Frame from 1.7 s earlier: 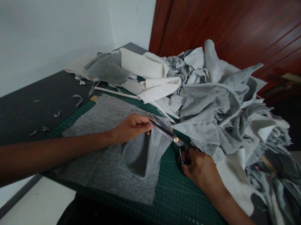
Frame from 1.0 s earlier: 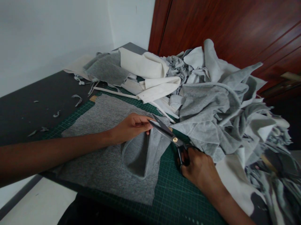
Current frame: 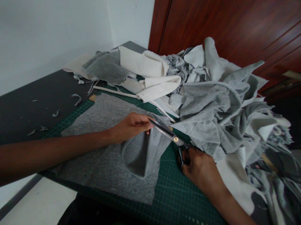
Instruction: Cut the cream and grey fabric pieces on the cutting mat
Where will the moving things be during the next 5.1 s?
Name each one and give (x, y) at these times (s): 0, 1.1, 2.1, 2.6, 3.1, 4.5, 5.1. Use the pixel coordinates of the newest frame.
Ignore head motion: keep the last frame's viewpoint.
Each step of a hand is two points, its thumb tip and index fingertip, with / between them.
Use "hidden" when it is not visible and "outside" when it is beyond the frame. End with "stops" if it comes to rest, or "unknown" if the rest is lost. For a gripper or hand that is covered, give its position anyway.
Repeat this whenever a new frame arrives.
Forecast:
left hand: (154, 126)/(150, 134) (154, 129)/(150, 135) (156, 131)/(158, 131) (156, 129)/(153, 133) (156, 128)/(150, 134) stops

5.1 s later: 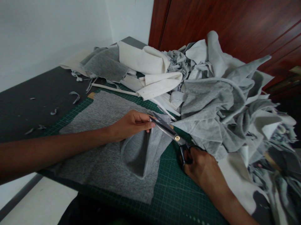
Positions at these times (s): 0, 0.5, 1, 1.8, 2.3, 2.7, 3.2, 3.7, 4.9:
black-handled tailor's scissors: (177, 138) (178, 138) (178, 138) (178, 137) (177, 138) (178, 135) (198, 117) (212, 112) (236, 104)
left hand: (155, 126)/(150, 133) (155, 125)/(148, 133) (155, 125)/(150, 132) (154, 126)/(149, 133) (155, 125)/(150, 132) (155, 122)/(150, 132) (157, 122)/(155, 129) (156, 122)/(155, 127) (157, 118)/(159, 122)
right hand: (189, 156)/(189, 160) (190, 157)/(188, 160) (190, 158)/(188, 159) (189, 155)/(189, 157) (190, 156)/(189, 159) (188, 155)/(189, 159) (197, 141)/(199, 142) (225, 122)/(222, 131) (226, 129)/(231, 130)

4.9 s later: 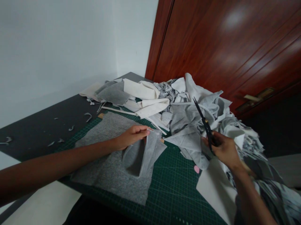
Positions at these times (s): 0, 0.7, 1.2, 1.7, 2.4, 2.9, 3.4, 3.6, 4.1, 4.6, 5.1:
black-handled tailor's scissors: (205, 121) (162, 145) (160, 146) (166, 144) stops
left hand: (151, 132)/(153, 135) (149, 133)/(148, 133) (150, 138)/(150, 136) (150, 133)/(148, 137) (150, 134)/(147, 139) (149, 134)/(146, 138) (150, 134)/(145, 140) (150, 135)/(145, 140) (151, 134)/(145, 140) (150, 134)/(147, 138) (150, 135)/(145, 141)
right hand: (202, 139)/(206, 140) (172, 164)/(171, 162) (170, 163)/(169, 161) (174, 159)/(174, 158) (175, 157)/(176, 156) (175, 156)/(176, 157) (175, 156)/(176, 157) (175, 157)/(176, 158) (176, 157)/(176, 159) (174, 160)/(175, 159) (174, 160)/(175, 159)

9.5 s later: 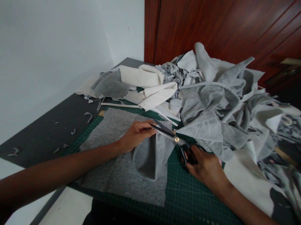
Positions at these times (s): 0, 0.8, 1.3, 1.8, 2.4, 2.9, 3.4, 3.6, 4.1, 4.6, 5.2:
left hand: (157, 132)/(156, 138) (158, 132)/(157, 137) (158, 131)/(156, 138) (159, 131)/(155, 138) (158, 132)/(155, 138) (158, 132)/(159, 136) (160, 135)/(161, 135) (159, 135)/(160, 136) stops

